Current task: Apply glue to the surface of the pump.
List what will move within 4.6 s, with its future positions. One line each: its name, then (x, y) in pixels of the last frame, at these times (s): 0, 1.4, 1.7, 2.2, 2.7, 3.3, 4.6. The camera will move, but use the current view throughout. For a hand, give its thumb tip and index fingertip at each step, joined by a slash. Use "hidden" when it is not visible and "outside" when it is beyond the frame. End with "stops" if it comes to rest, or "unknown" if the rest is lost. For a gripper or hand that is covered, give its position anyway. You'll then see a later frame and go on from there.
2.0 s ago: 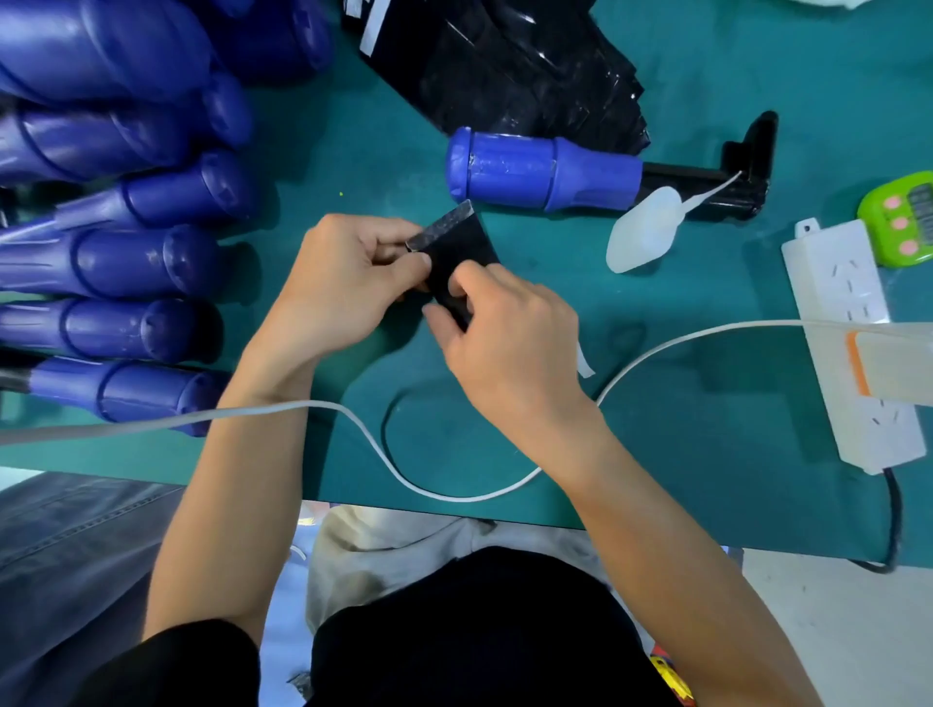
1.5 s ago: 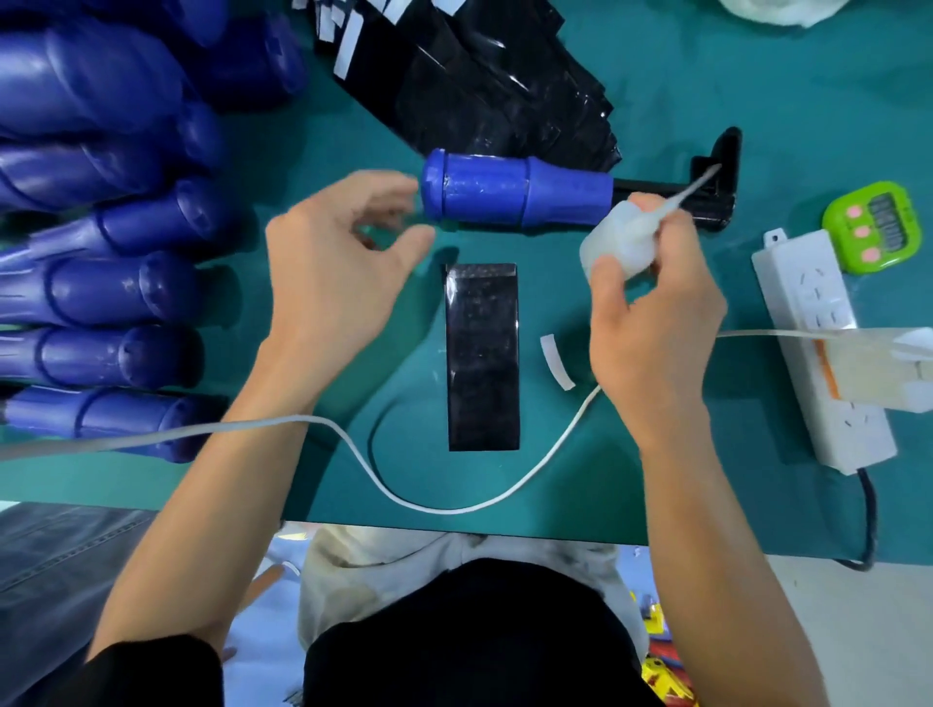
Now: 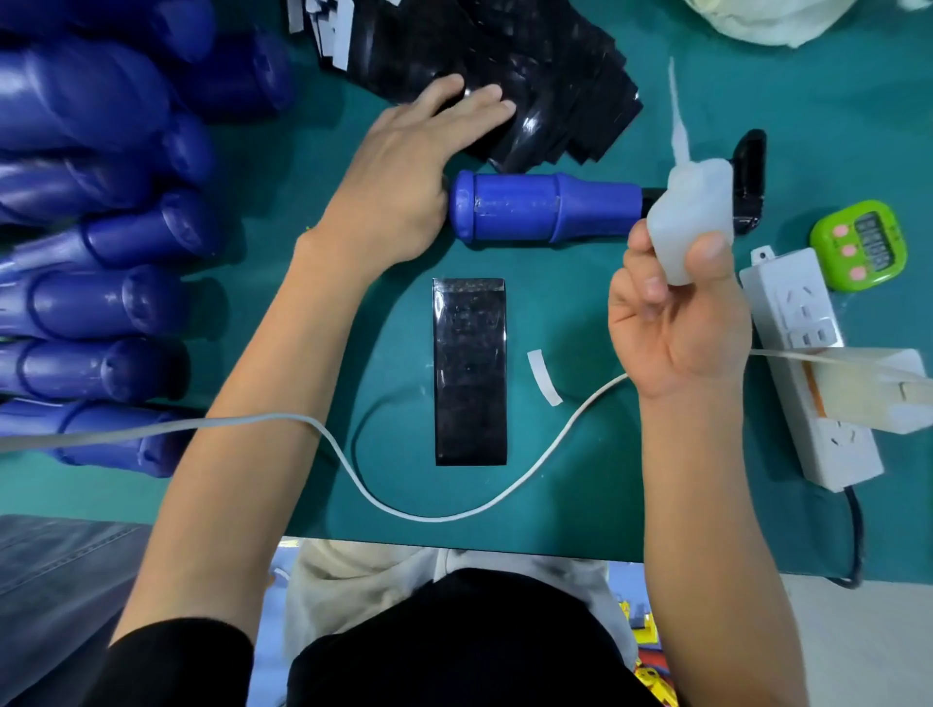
translucent glue bottle: (691, 216) (706, 156) (691, 141) (668, 155) (659, 159) stops
blue and black hand pump: (606, 208) (581, 209) (555, 208) (536, 207) (529, 206) stops
left hand: (435, 183)/(498, 103) (495, 246)/(485, 183) stops
right hand: (715, 231)/(658, 222) (653, 169)/(646, 173) (631, 135)/(618, 126) (603, 150)/(576, 166) (592, 153)/(571, 164) (590, 151)/(568, 165) (595, 151)/(578, 157)

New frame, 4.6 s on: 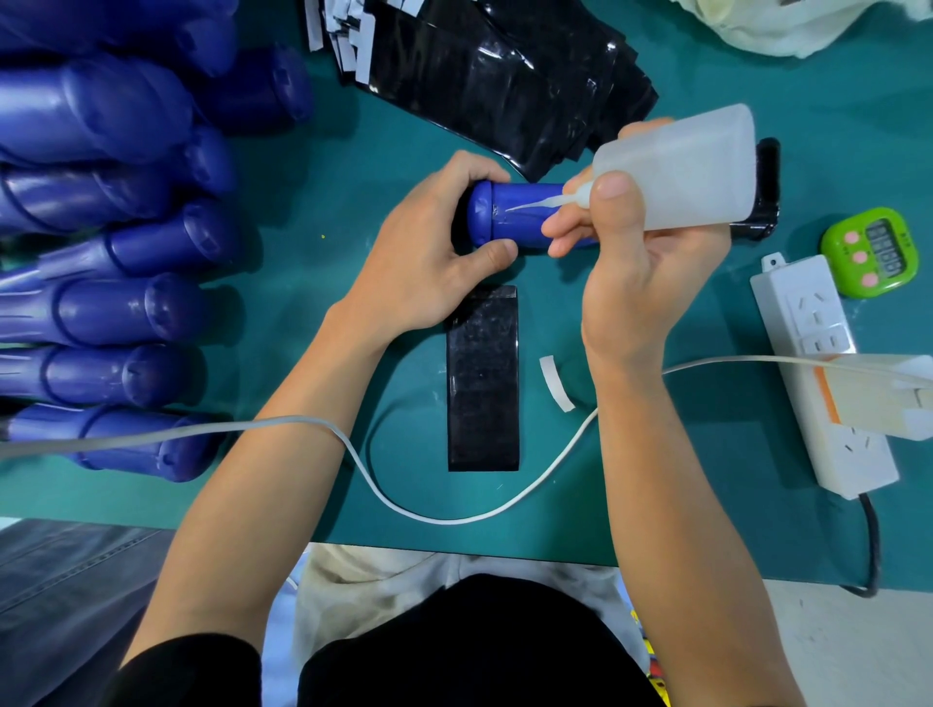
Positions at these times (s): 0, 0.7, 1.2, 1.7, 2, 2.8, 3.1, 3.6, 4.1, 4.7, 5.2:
translucent glue bottle: (674, 172) (665, 177) (670, 176) (702, 166) (698, 166) (668, 168) (734, 166) (700, 172) (683, 172) (669, 173) (664, 178)
left hand: (505, 250)/(496, 193) (504, 251)/(495, 193) (507, 250)/(498, 192) (501, 254)/(497, 172) (485, 235)/(481, 226) (466, 238)/(471, 238) (417, 212)/(420, 210) (487, 236)/(485, 229) (475, 237)/(475, 235) (471, 248)/(473, 249) (479, 249)/(481, 240)
right hand: (607, 163)/(590, 168) (600, 169)/(576, 185) (605, 169)/(578, 183) (659, 160)/(618, 164) (659, 160)/(618, 171) (621, 172)/(591, 174) (693, 157)/(654, 158) (656, 169)/(625, 167) (632, 171)/(608, 169) (622, 174)/(596, 176) (628, 174)/(597, 174)

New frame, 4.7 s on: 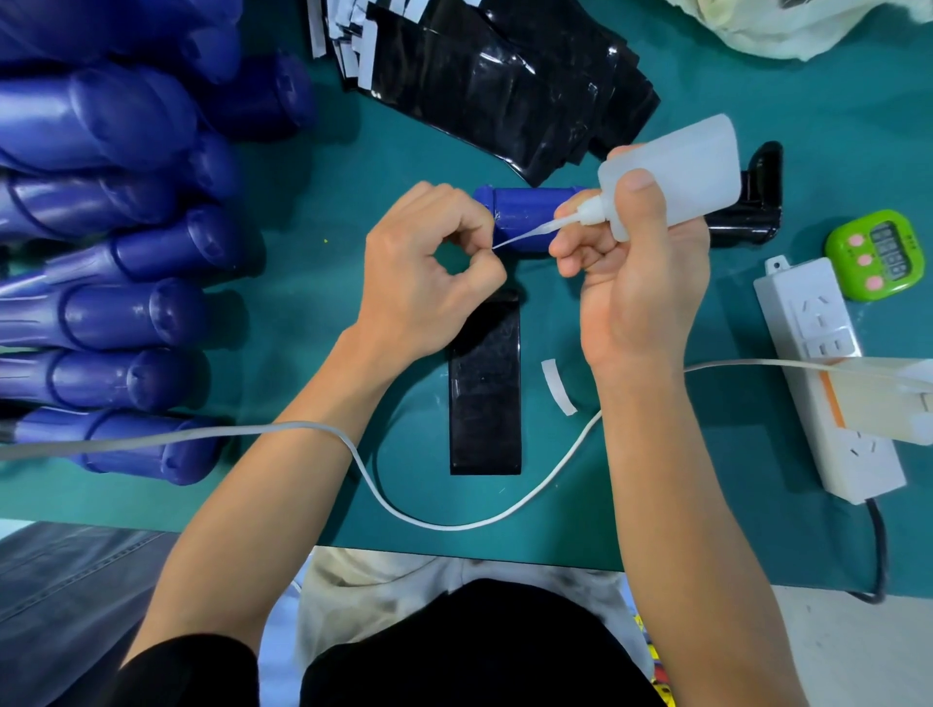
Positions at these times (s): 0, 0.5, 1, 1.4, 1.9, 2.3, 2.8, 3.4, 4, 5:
translucent glue bottle: (669, 176) (665, 181) (732, 180) (681, 179) (656, 179) (699, 178) (677, 178) (677, 178) (663, 182) (637, 201)
left hand: (472, 252)/(473, 253) (479, 253)/(481, 244) (430, 221)/(429, 208) (485, 245)/(487, 234) (468, 256)/(468, 255) (448, 244)/(449, 242) (475, 245)/(486, 237) (474, 246)/(487, 230) (468, 250)/(477, 247) (500, 248)/(499, 180)
right hand: (622, 178)/(596, 180) (628, 178)/(597, 178) (705, 171)/(672, 167) (643, 177)/(609, 178) (611, 181)/(586, 178) (663, 173)/(629, 168) (633, 179)/(607, 175) (631, 175)/(602, 183) (617, 177)/(587, 181) (580, 192)/(569, 204)

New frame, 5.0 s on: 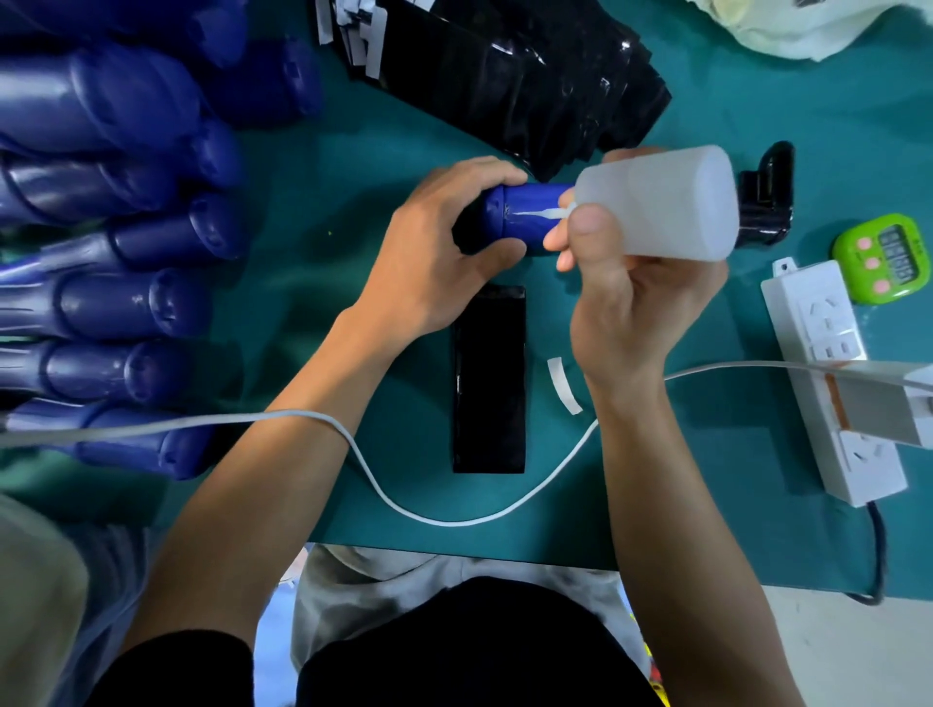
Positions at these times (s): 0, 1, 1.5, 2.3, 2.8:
translucent glue bottle: (653, 203) (649, 206) (735, 183) (666, 203) (669, 199)
blue and black hand pump: (545, 219) (539, 223) (578, 220) stops
left hand: (509, 247)/(509, 178) (510, 250)/(509, 184) (515, 256)/(508, 174) (488, 223)/(496, 223) (498, 225)/(478, 231)
right hand: (596, 192)/(582, 204) (590, 200)/(580, 209) (707, 151)/(635, 186) (628, 191)/(615, 180) (634, 183)/(623, 174)

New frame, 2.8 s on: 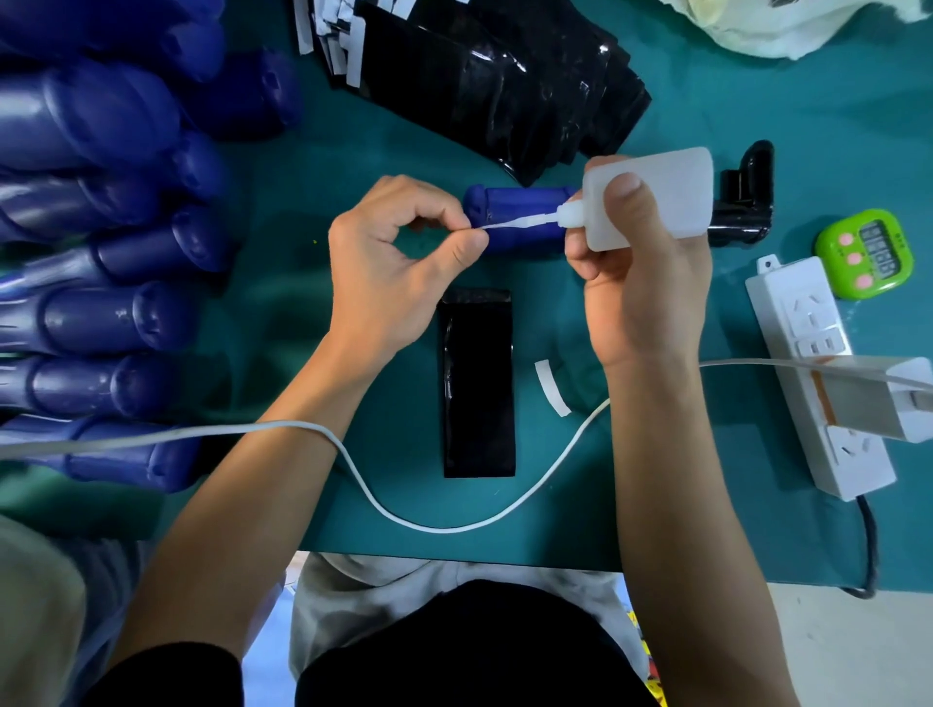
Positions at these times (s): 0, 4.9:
left hand: (479, 228)/(459, 234) (488, 258)/(492, 183)

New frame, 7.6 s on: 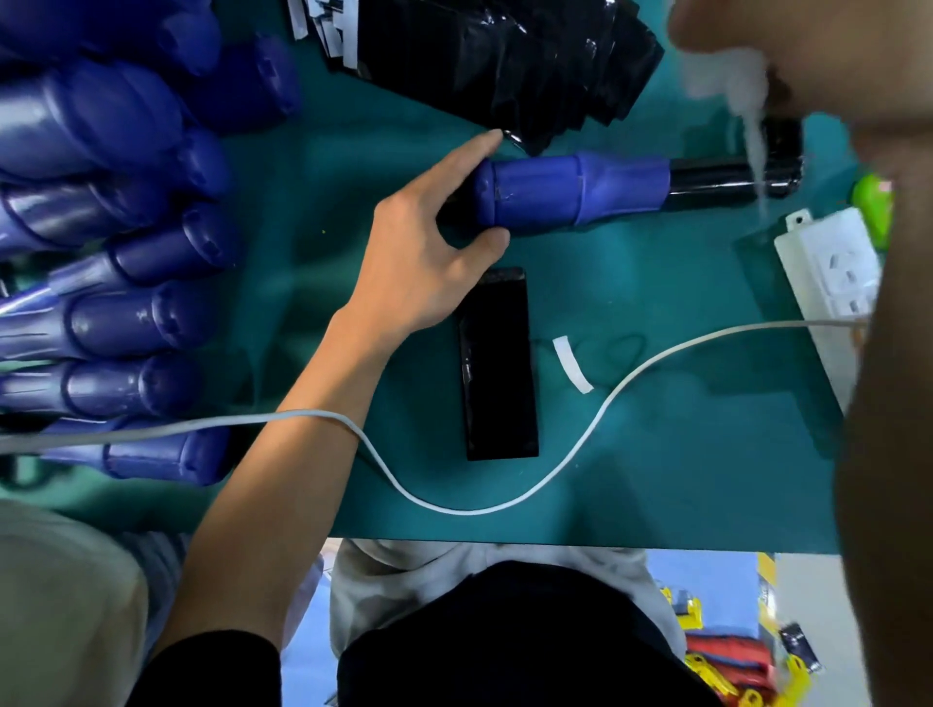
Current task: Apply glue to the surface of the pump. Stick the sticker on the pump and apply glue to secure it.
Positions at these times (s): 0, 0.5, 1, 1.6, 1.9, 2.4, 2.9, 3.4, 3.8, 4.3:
black ProTaper sticker: (499, 364) (499, 364) (499, 364) (514, 303) (546, 306) (539, 288) stops

